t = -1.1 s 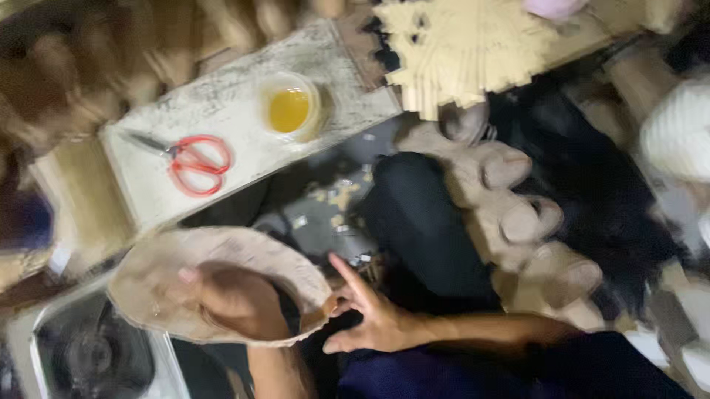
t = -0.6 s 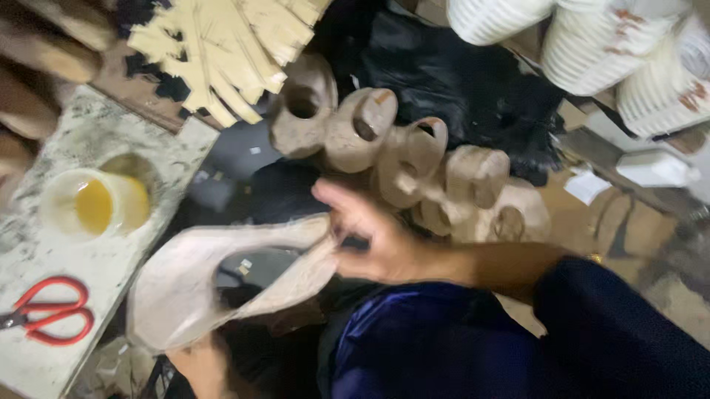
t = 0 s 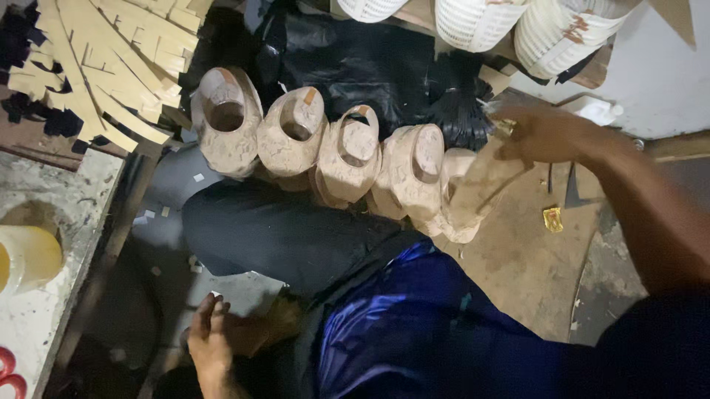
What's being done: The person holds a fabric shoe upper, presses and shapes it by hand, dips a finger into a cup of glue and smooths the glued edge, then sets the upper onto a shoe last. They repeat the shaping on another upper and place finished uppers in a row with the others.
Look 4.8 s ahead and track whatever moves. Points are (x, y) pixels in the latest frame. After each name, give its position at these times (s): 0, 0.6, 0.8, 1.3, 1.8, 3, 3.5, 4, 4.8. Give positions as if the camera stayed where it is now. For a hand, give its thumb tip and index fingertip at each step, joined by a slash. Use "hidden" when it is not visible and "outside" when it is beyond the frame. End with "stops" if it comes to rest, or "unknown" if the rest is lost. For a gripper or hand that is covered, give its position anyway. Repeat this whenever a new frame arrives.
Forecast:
beige fabric shoe upper: (484, 183) (506, 173) stops
stack of beige shoe uppers: (417, 168) (417, 168) (417, 168) (454, 177) (453, 176) (457, 162) (416, 146) (420, 156) (434, 155)
left hand: (218, 300)/(211, 292) (245, 299)/(236, 287) (230, 310)/(221, 299) (230, 302)/(225, 292) (240, 305)/(237, 296) (216, 271)/(195, 259) (400, 205)/(406, 161) (402, 199)/(399, 173) (408, 190)/(422, 159)
right hand: (497, 155)/(494, 113) (451, 145)/(463, 127) (452, 126)/(453, 105) (455, 168)/(460, 157) (436, 157)/(454, 144) (449, 175)/(453, 150) (395, 158)/(413, 140) (447, 211)/(461, 191) (493, 246)/(525, 239)

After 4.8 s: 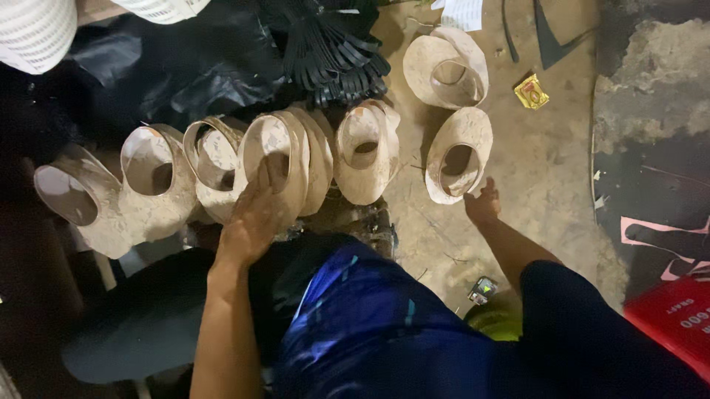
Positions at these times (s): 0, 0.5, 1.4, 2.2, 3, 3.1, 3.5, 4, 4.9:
beige fabric shoe upper: (446, 70) (446, 70) (446, 70) (446, 70) (451, 67) (446, 72) (458, 75) (382, 145) (361, 142)
stack of beige shoe uppers: (280, 166) (287, 162) (277, 175) (288, 161) (287, 148) (289, 148) (272, 147) (272, 172) (270, 170)
beige fabric shoe upper: (458, 155) (463, 153) (370, 140) (385, 158) stops
left hand: (286, 206)/(283, 166) (296, 198)/(295, 174) (265, 178)/(274, 137) (296, 197)/(276, 157) (294, 177)/(269, 131) (295, 176)/(269, 131) (304, 167)/(251, 110) (297, 185)/(282, 155) (302, 192)/(291, 174)
right hand: (454, 181)/(492, 155) (454, 156)/(502, 136) (366, 143)/(404, 106) (435, 88)/(457, 56) (438, 62)/outside (438, 62)/outside (456, 70)/(479, 21) (369, 144)/(385, 104) (357, 154)/(378, 126)

